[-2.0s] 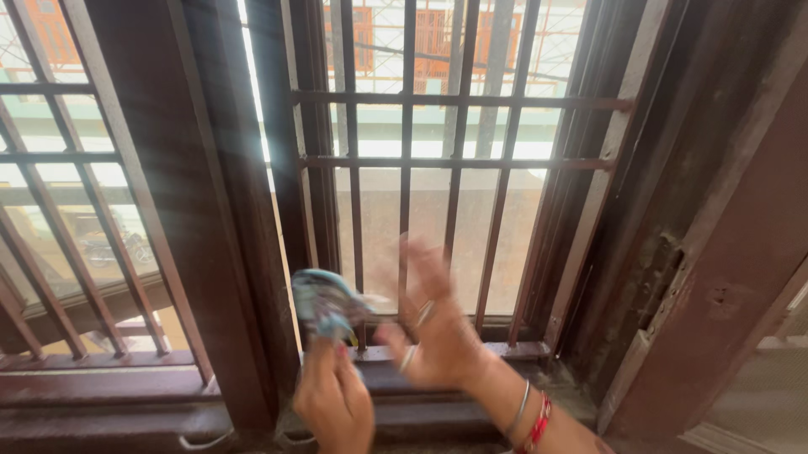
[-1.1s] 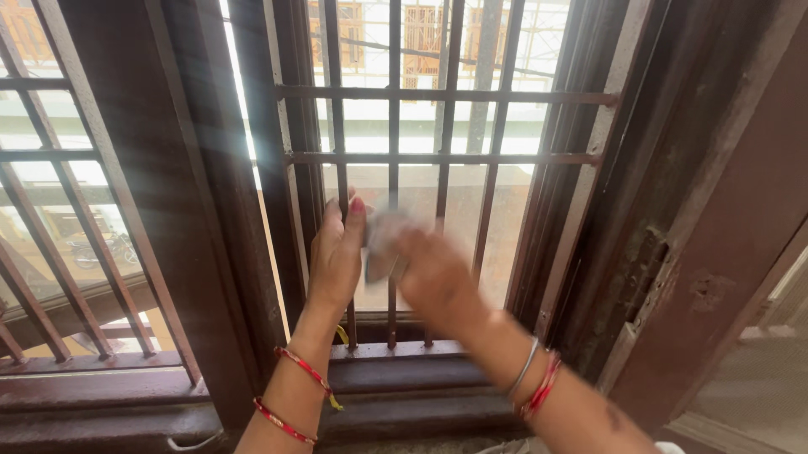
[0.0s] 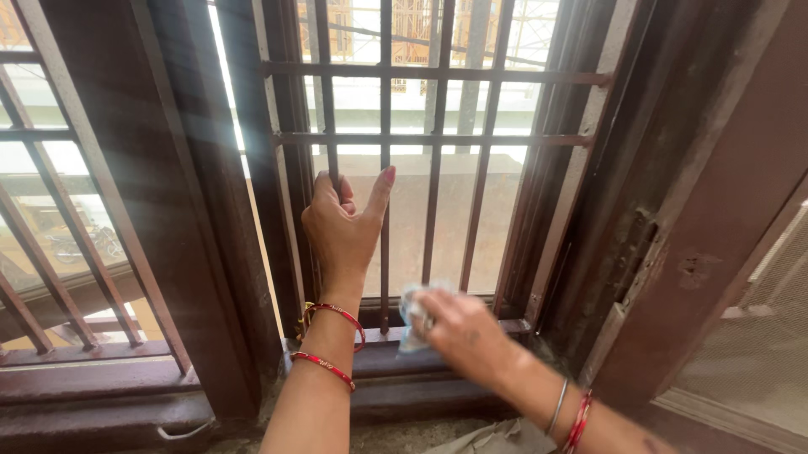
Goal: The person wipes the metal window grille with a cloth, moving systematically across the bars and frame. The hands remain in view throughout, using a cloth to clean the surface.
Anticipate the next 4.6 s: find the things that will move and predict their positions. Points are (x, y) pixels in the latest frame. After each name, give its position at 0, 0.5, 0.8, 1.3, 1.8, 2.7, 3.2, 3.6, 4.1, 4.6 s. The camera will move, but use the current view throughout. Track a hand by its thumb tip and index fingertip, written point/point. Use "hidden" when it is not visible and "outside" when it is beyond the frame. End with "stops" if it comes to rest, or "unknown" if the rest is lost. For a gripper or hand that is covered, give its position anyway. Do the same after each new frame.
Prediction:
blue and grey checked cloth: (417, 315) (453, 287) (518, 192) (573, 184) (531, 254) (511, 246) (461, 318) (432, 188) (417, 158) (365, 264)
left hand: (395, 173)/(353, 202) (396, 170)/(353, 195) (476, 365)/(431, 304) (373, 402)/(369, 390) (323, 291)/(294, 283) (389, 174)/(400, 213) (383, 176)/(397, 213) (377, 177)/(398, 212) (376, 172)/(370, 157) (315, 160)/(304, 123)
right hand: (420, 327)/(413, 303) (469, 293)/(454, 274) (514, 226)/(508, 190) (572, 204)/(591, 161) (525, 297)/(530, 252) (517, 290)/(492, 248) (466, 331)/(453, 312) (448, 226)/(418, 184) (443, 214)/(414, 169) (376, 281)/(356, 265)

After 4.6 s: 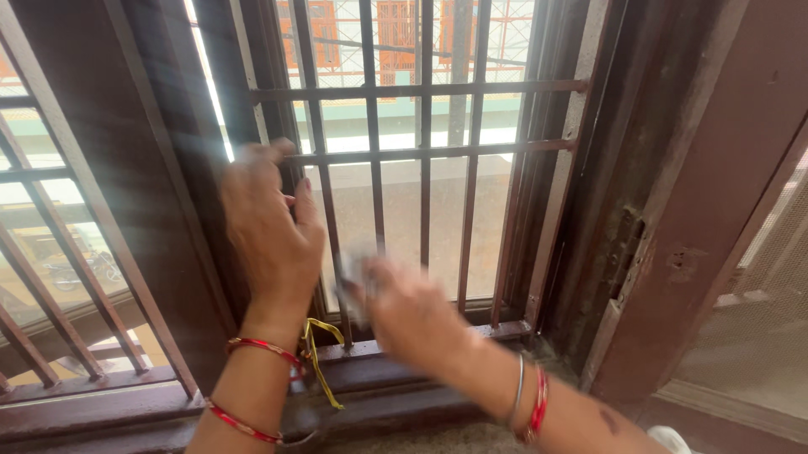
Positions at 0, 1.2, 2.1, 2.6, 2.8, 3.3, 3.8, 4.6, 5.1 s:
blue and grey checked cloth: (357, 277) (317, 354) (376, 220) (420, 175) (411, 286) (454, 218) (515, 174) (423, 296) (313, 235)
left hand: (302, 180)/(289, 146) (348, 162)/(262, 108) (323, 184)/(338, 219) (325, 185)/(339, 224) (328, 186)/(342, 223) (331, 189)/(344, 225) (331, 184)/(345, 217) (409, 299)/(401, 262) (301, 277)/(282, 233)
right hand: (369, 293)/(349, 279) (339, 387)/(345, 380) (397, 241)/(390, 231) (445, 213)/(433, 203) (425, 304)/(410, 286) (468, 257)/(458, 239) (529, 223)/(525, 196) (521, 264)/(536, 239) (553, 188)/(540, 203)

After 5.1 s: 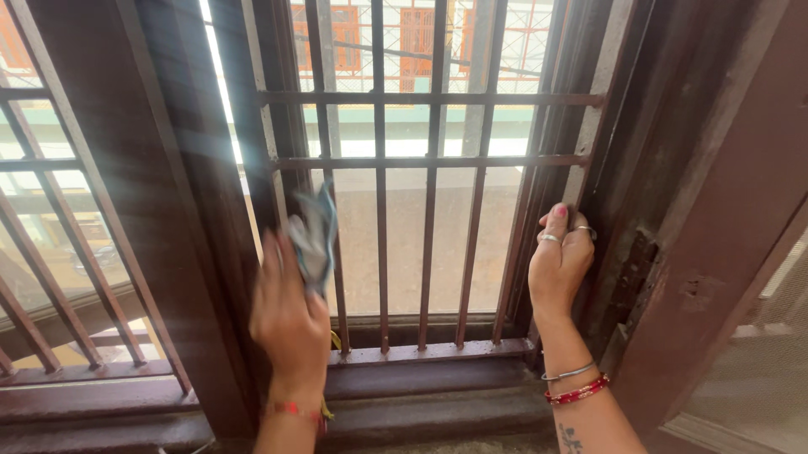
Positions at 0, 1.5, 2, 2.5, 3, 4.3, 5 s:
blue and grey checked cloth: (313, 240) (355, 333) (315, 262) (327, 201) (348, 313) (396, 332) (432, 326)
left hand: (299, 282)/(282, 236) (355, 336)/(350, 315) (302, 282)/(287, 272) (321, 235)/(313, 200) (348, 339)/(326, 313) (401, 349)/(394, 345) (434, 348)/(429, 342)
right hand: (559, 204)/(545, 219) (511, 203)/(498, 227) (507, 205)/(499, 228) (508, 204)/(496, 225) (509, 205)/(497, 223) (519, 206)/(502, 228) (519, 206)/(501, 226)

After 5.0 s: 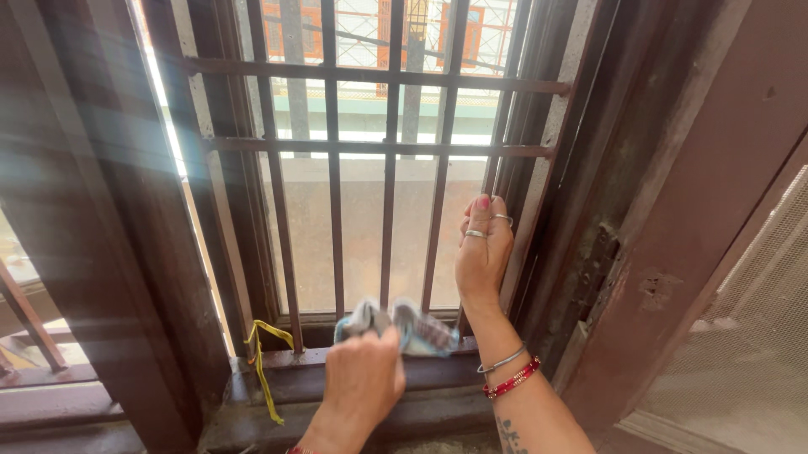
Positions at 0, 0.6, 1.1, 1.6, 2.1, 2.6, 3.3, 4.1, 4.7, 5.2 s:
blue and grey checked cloth: (394, 327) (391, 266) (344, 201) (307, 259) (310, 327) (234, 216) (272, 264) (328, 171) (384, 177) (372, 345)
left hand: (395, 350)/(390, 343) (403, 290)/(401, 262) (354, 235)/(357, 201) (322, 308)/(322, 262) (318, 363)/(313, 333) (250, 250)/(246, 221) (264, 273)/(266, 242) (271, 208)/(298, 251) (283, 195)/(288, 252) (276, 177)/(295, 213)
right hand: (486, 198)/(468, 220) (488, 198)/(470, 220) (490, 199)/(472, 222) (489, 197)/(470, 220) (486, 199)/(470, 221) (485, 200)/(468, 221) (290, 299)/(278, 251) (342, 204)/(314, 171) (414, 202)/(370, 181) (393, 359)/(365, 337)

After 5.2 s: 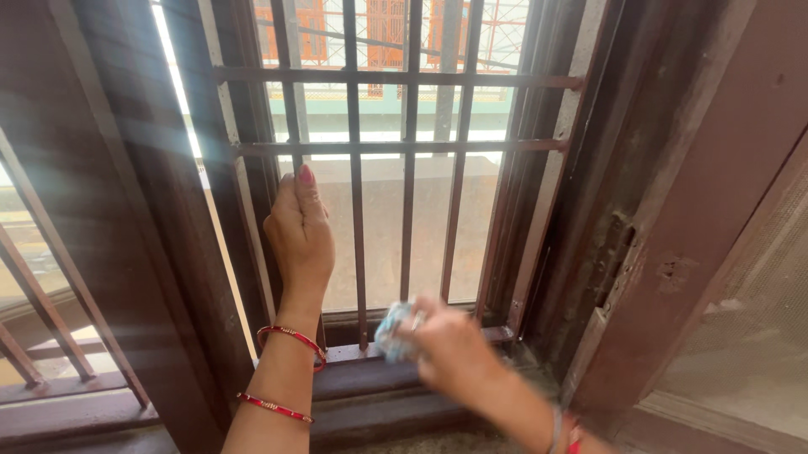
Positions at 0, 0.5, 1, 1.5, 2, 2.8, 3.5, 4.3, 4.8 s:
blue and grey checked cloth: (395, 332) (427, 296) (490, 204) (552, 174) (511, 320) (476, 229) (414, 214) (354, 163) (353, 341)
left hand: (305, 169)/(320, 205) (303, 167)/(319, 202) (304, 167)/(322, 201) (306, 165)/(322, 198) (308, 168)/(324, 202) (309, 167)/(324, 202) (305, 164)/(321, 205) (302, 171)/(321, 206) (359, 249)/(286, 207)
right hand: (416, 345)/(388, 324) (433, 322)/(431, 307) (492, 238)/(489, 205) (555, 211)/(565, 187) (523, 330)/(528, 317) (499, 248)/(490, 219) (441, 234)/(432, 203) (379, 188)/(362, 147) (361, 312)/(356, 302)

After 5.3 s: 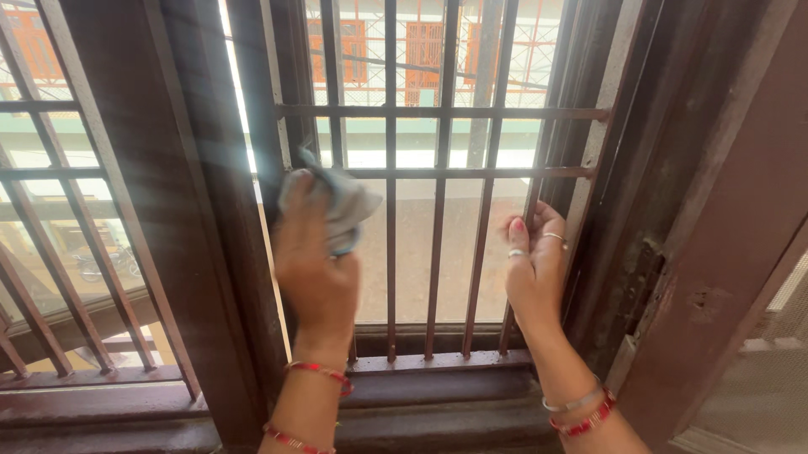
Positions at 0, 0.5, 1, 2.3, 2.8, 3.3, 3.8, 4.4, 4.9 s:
blue and grey checked cloth: (333, 206) (360, 316) (317, 279) (341, 203) (381, 256) (399, 354) (356, 271) (305, 210) (338, 374)
left hand: (340, 225)/(328, 194) (350, 338)/(340, 295) (318, 311)/(296, 288) (363, 241)/(355, 206) (404, 292)/(392, 257) (401, 370)/(401, 339) (366, 310)/(352, 274) (319, 247)/(308, 217) (330, 403)/(326, 361)
right hand: (520, 221)/(525, 209) (525, 220)/(511, 243) (523, 223)/(512, 243) (521, 222)/(509, 238) (522, 223)/(509, 238) (522, 223)/(510, 239) (519, 226)/(507, 239) (522, 223)/(511, 238) (452, 272)/(519, 239)

